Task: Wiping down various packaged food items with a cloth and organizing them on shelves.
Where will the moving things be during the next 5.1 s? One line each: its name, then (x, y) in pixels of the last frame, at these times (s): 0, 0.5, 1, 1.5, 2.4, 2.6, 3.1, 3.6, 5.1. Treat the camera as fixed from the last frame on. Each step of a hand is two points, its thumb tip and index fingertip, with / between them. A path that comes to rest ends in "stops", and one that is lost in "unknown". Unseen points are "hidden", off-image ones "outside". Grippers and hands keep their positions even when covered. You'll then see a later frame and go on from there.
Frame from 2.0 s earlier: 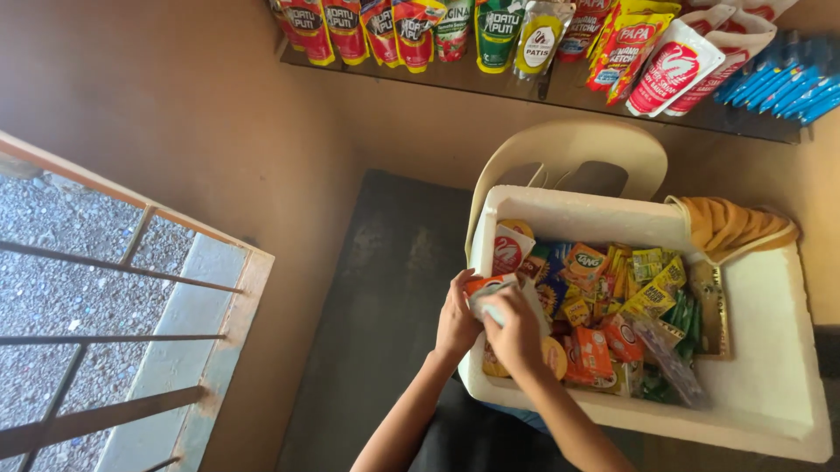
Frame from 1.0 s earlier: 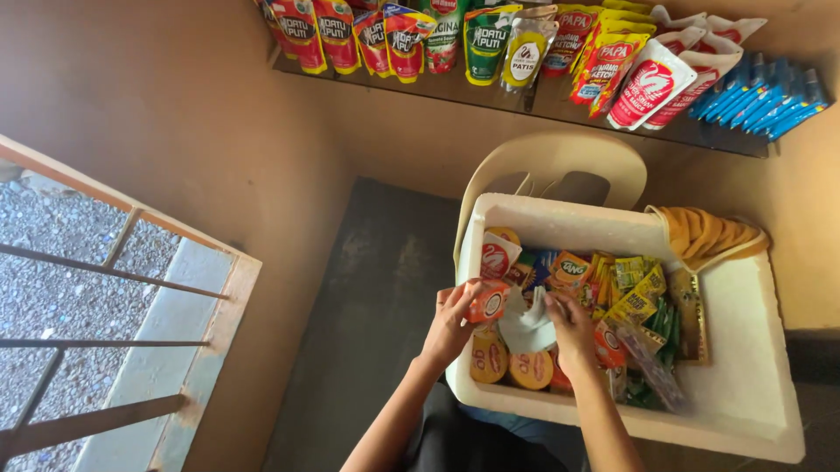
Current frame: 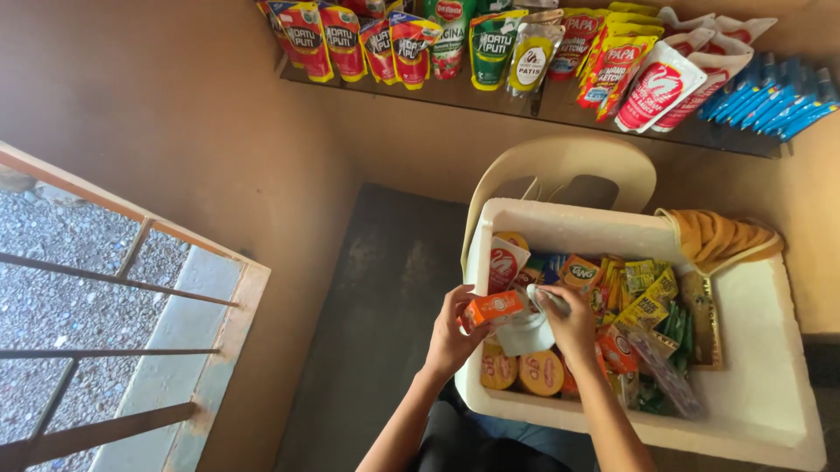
orange soap box: (495, 307) (485, 303) (467, 289) (495, 303) (515, 298) (510, 296) (523, 302) (496, 271) (315, 59)
pale green wiping cloth: (526, 326) (508, 301) (522, 337) (516, 303) (557, 324) (544, 313) (563, 317) (536, 334) hidden
left hand: (493, 329)/(476, 285) (499, 318)/(492, 282) (477, 278)/(463, 260) (481, 274)/(514, 278) (501, 288)/(505, 268) (504, 289)/(511, 279) (508, 288)/(508, 263) (464, 262)/(487, 242) (317, 91)/(312, 62)
right hand: (538, 296)/(540, 288) (504, 308)/(506, 290) (531, 325)/(523, 317) (506, 332)/(517, 287) (577, 317)/(589, 302) (527, 344)/(553, 296) (610, 323)/(598, 299) (552, 371)/(541, 331) (325, 119)/(333, 30)

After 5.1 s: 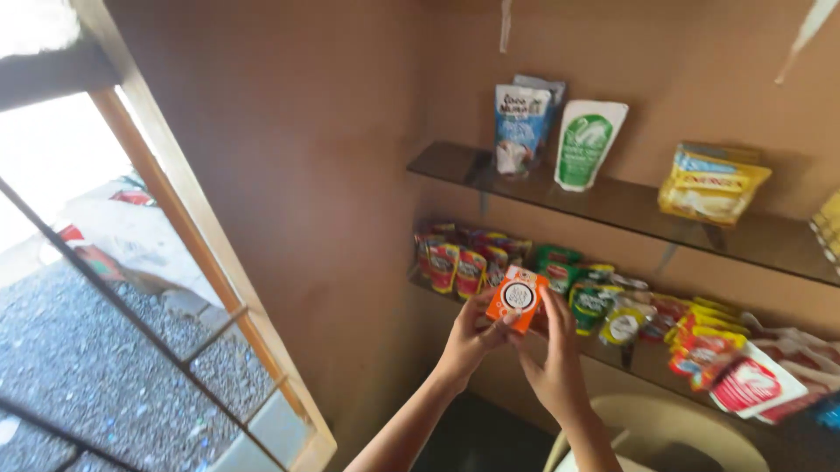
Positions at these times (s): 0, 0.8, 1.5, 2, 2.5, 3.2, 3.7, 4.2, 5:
orange soap box: (517, 298) (440, 165) (444, 149) hidden hidden hidden hidden hidden hidden
left hand: (508, 316)/(501, 293) (431, 219)/(425, 185) (492, 312)/(498, 269) outside outside outside outside outside outside
right hand: (512, 339)/(545, 289) (440, 188)/(458, 154) (507, 302)/(505, 275) outside outside outside outside outside outside

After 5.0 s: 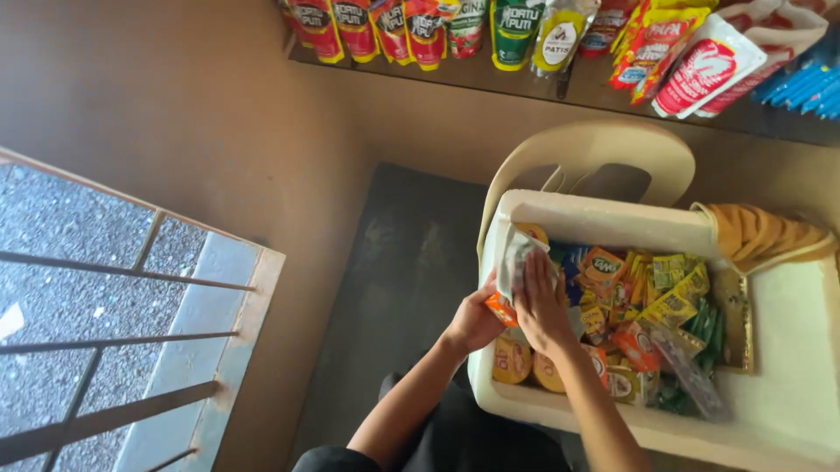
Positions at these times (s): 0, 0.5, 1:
pale green wiping cloth: (521, 264) (500, 294) (595, 318)
orange soap box: (501, 308) (513, 299) (526, 289)
left hand: (496, 279)/(517, 261) (495, 290)/(519, 283) (513, 290)/(526, 269)
right hand: (516, 290)/(526, 257) (492, 319)/(529, 269) (634, 323)/(613, 300)

